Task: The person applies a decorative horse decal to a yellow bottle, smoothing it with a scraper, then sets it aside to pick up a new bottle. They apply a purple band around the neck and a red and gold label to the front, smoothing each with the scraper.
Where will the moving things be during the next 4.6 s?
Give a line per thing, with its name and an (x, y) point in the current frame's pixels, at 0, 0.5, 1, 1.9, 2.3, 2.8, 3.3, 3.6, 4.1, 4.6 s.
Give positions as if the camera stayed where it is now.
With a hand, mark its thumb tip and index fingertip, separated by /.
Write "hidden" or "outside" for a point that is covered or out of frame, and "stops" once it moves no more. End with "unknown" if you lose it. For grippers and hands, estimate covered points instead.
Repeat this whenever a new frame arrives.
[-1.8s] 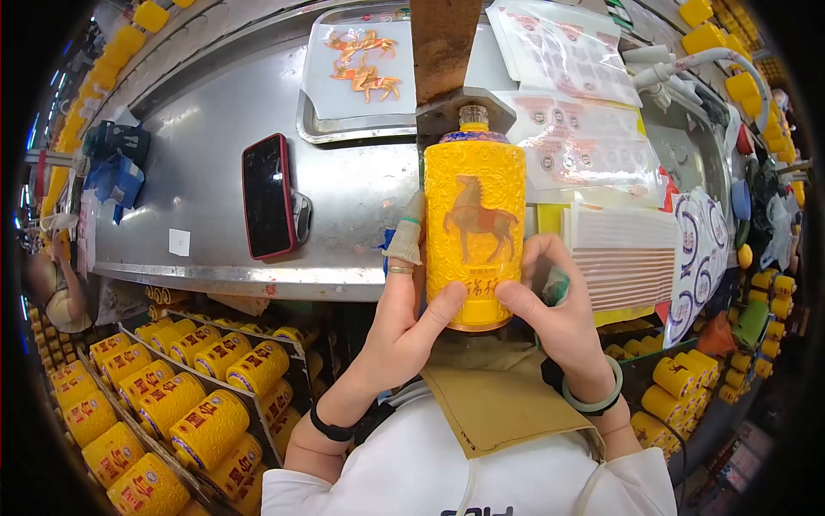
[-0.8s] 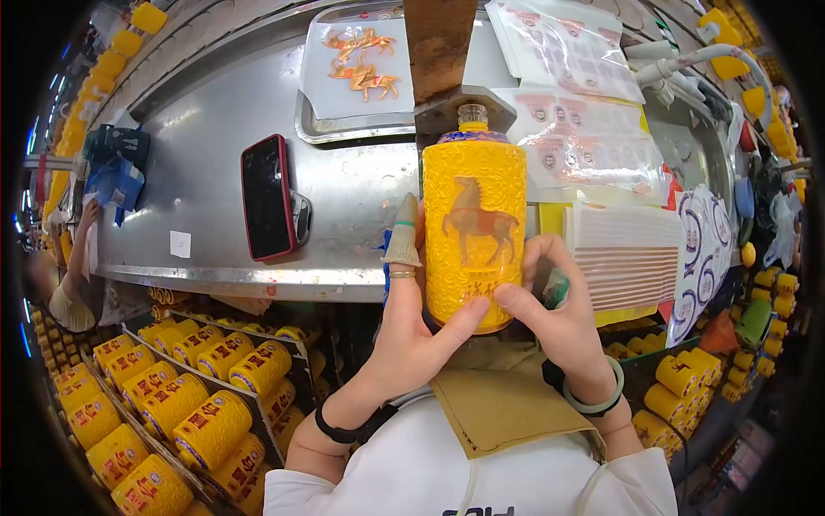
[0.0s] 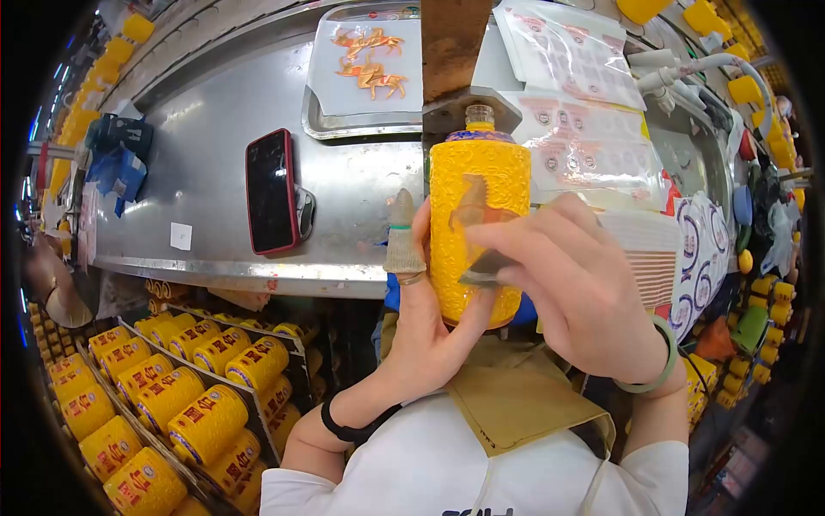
green and black scraper: (489, 267) (498, 283) (504, 329) (548, 245) (544, 237) (524, 310) (536, 313) (556, 302) (555, 301) (538, 321)
left hand: (489, 289)/(438, 197) (487, 349)/(414, 214) (488, 332)/(425, 226) (483, 295)/(419, 199) (484, 292)/(427, 202) (464, 282)/(424, 202) (463, 281)/(420, 201) (488, 329)/(465, 262) (488, 315)/(493, 290) (478, 310)/(472, 281)
right hand: (516, 276)/(486, 235) (495, 341)/(474, 322) (522, 364)/(504, 353) (538, 254)/(543, 215) (509, 258)/(542, 206) (529, 297)/(534, 275) (545, 294)/(550, 278) (563, 287)/(571, 273) (564, 288)/(571, 273) (544, 304)/(547, 288)

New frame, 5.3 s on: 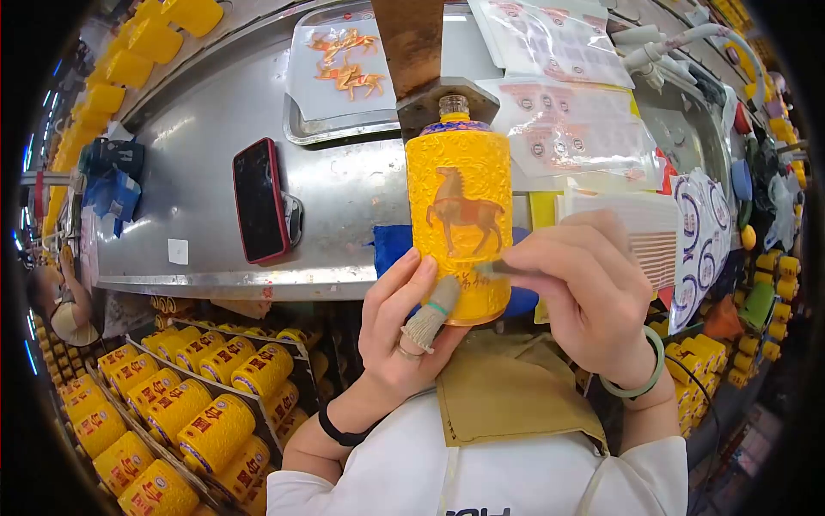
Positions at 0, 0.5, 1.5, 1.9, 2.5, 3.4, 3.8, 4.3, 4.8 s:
yellow bottle with horse decal: (460, 218) (461, 218) (460, 219) (461, 220) (462, 221) (451, 222) (455, 220) (441, 242) (527, 286)
green and black scraper: (496, 270) (476, 256) (567, 215) (546, 194) (478, 194) (532, 219) (562, 198) (675, 186) (693, 211)
left hand: (467, 306)/(442, 273) (461, 308)/(437, 280) (484, 305)/(445, 217) (483, 294)/(434, 205) (468, 302)/(417, 223) (468, 303)/(440, 232) (454, 288)/(378, 189) (457, 246)/(457, 211) (609, 373)/(567, 238)
right hand: (524, 274)/(519, 252) (499, 265)/(486, 239) (576, 191)/(574, 169) (556, 197)/(558, 146) (511, 193)/(486, 148) (544, 207)/(548, 172) (564, 194)/(567, 169) (646, 168)/(639, 146) (688, 242)/(667, 224)

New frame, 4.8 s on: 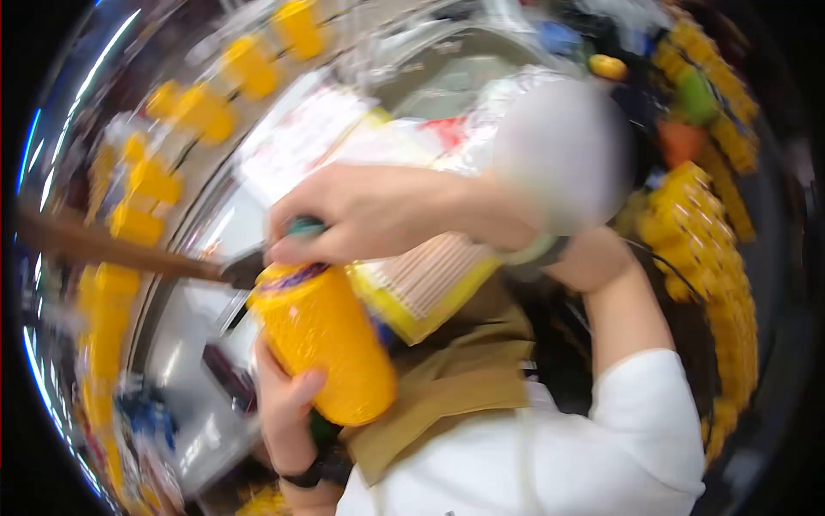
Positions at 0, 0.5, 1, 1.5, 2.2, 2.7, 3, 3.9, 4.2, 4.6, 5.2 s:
yellow bottle with horse decal: (324, 338) (654, 301) (713, 317) (716, 315) hidden hidden hidden hidden hidden hidden hidden
green and black scraper: (305, 228) (683, 313) (719, 295) (740, 282) (312, 101) (215, 91) (228, 83) (281, 89) (292, 266) (262, 346) (322, 310)
yellow embossed bottle: hidden hidden hidden hidden (142, 147) (201, 105) (209, 92) (152, 186) (136, 383) (208, 441) (266, 344)
yellow embossed bottle: hidden hidden hidden hidden (92, 246) (145, 192) (162, 178) (168, 324) stops
left hand: (316, 371)/(299, 303) (459, 316)/(425, 211) (466, 271)/(447, 214) (428, 275)/(420, 228) (234, 363)/(211, 338) (151, 213)/(131, 203) (165, 159)/(142, 175) (160, 308)/(141, 315) (162, 312)/(128, 332) (292, 425)/(256, 334) (268, 328)/(279, 307)
right hand: (291, 263)/(302, 254) (678, 305)/(681, 298) (723, 322)/(726, 319) (738, 273)/(743, 275) (297, 119)/(285, 105) (214, 93)/(202, 68) (229, 88)/(215, 59) (284, 136)/(236, 77) (309, 311)/(241, 250) (295, 391)/(206, 339) (290, 331)/(291, 269)

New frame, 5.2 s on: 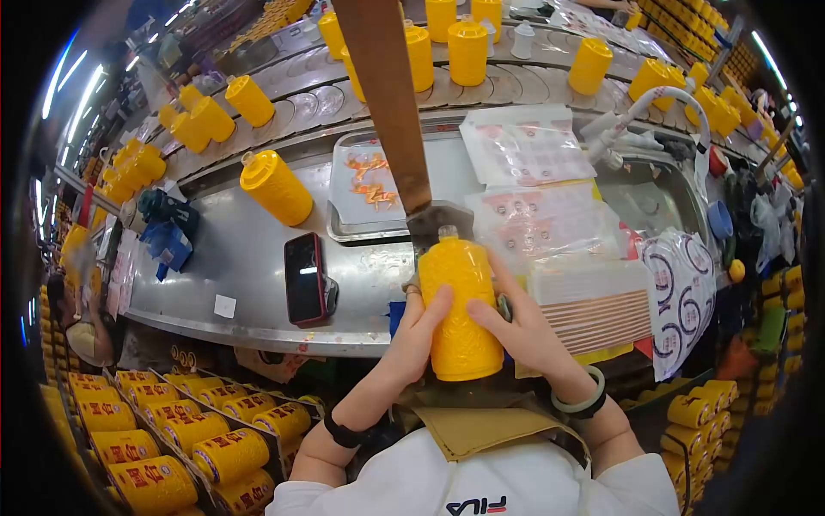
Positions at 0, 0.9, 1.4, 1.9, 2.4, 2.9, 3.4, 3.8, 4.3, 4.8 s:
green and black scraper: (504, 308) (585, 263) (661, 229) (658, 233) (661, 233) (661, 218) (669, 212) (675, 207) (687, 225) (727, 294)
yellow embossed bottle: (460, 307) (452, 288) (454, 287) (453, 289) (453, 289) (452, 289) (452, 288) (452, 288) (451, 290) (445, 292)
left hand: (443, 287)/(444, 272) (463, 321)/(419, 269) (465, 314)/(424, 270) (459, 312)/(417, 259) (460, 312)/(416, 260) (459, 312)/(416, 260) (460, 313)/(412, 260) (462, 313)/(413, 263) (460, 313)/(413, 264) (451, 312)/(412, 272)
right hand: (471, 307)/(489, 254) (563, 267)/(570, 262) (652, 237)/(657, 231) (644, 246)/(647, 240) (647, 237)/(649, 234) (649, 224)/(650, 222) (631, 203)/(638, 199) (656, 206)/(656, 211) (671, 220)/(666, 220) (722, 272)/(724, 271)

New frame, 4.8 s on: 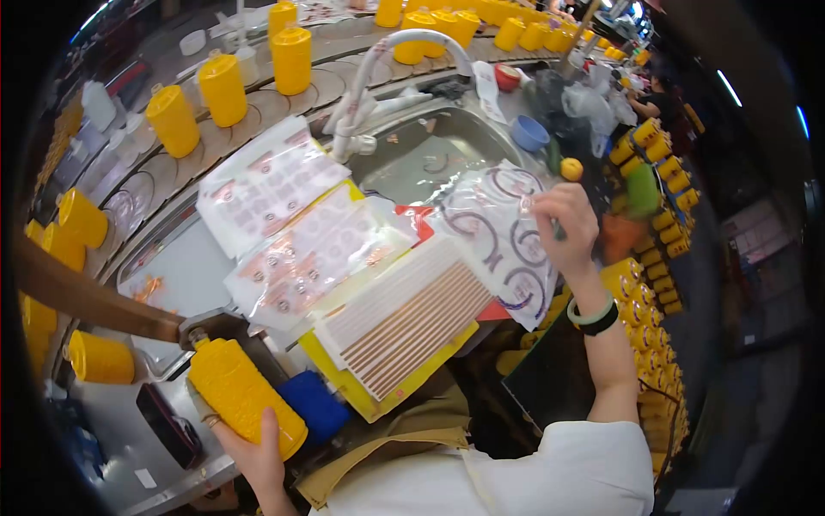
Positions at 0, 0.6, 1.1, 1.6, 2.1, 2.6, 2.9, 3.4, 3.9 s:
green and black scraper: (558, 228) (514, 202) (489, 188) (455, 205) (402, 231) (324, 272) (229, 300) stops
yellow embossed bottle: (246, 396) (244, 396) (245, 396) (244, 396) (241, 398) (233, 402) (232, 399) (215, 398) (216, 393)
purple band decal: hidden hidden hidden hidden hidden (294, 299) (192, 313) (203, 356) (203, 355)
left hand: (262, 411)/(214, 391) (257, 412)/(208, 394) (259, 413)/(207, 392) (265, 412)/(205, 386) (265, 408)/(212, 381) (250, 398)/(202, 370) (253, 397)/(189, 368) (234, 386)/(176, 363) (233, 384)/(180, 360)
right hand: (539, 207)/(539, 207) (584, 247)/(586, 243) (474, 194)/(474, 187) (443, 187)/(449, 188) (407, 192)/(413, 187) (285, 281)/(292, 281) (213, 311)/(194, 314) (235, 321)/(203, 346) (237, 320)/(209, 341)

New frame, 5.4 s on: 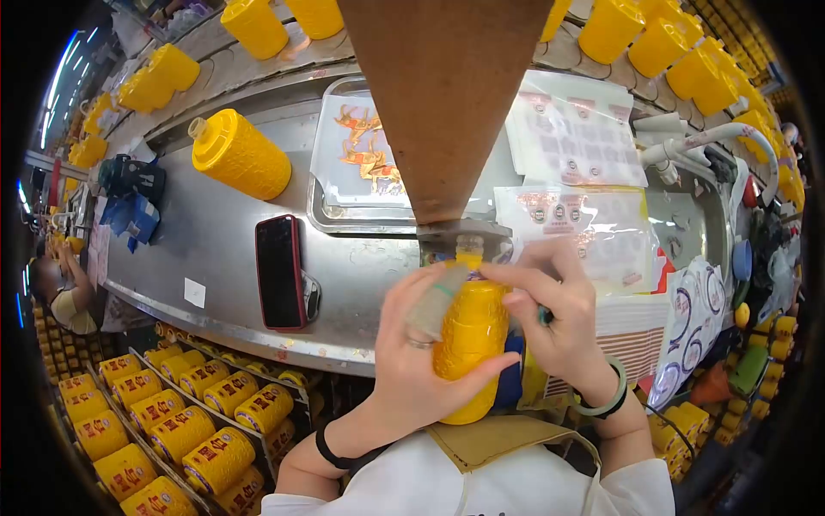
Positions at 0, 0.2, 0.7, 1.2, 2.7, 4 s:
green and black scraper: (545, 310) (546, 316) (549, 311) (565, 299) (554, 316) (556, 331)
left hand: (487, 342)/(452, 269) (492, 342)/(460, 276) (486, 347)/(451, 278) (466, 348)/(436, 273) (478, 356)/(438, 278) (461, 349)/(428, 276)
right hand: (502, 294)/(494, 270) (499, 299)/(494, 274) (509, 290)/(505, 270) (530, 281)/(536, 270) (505, 300)/(501, 275) (514, 314)/(511, 280)

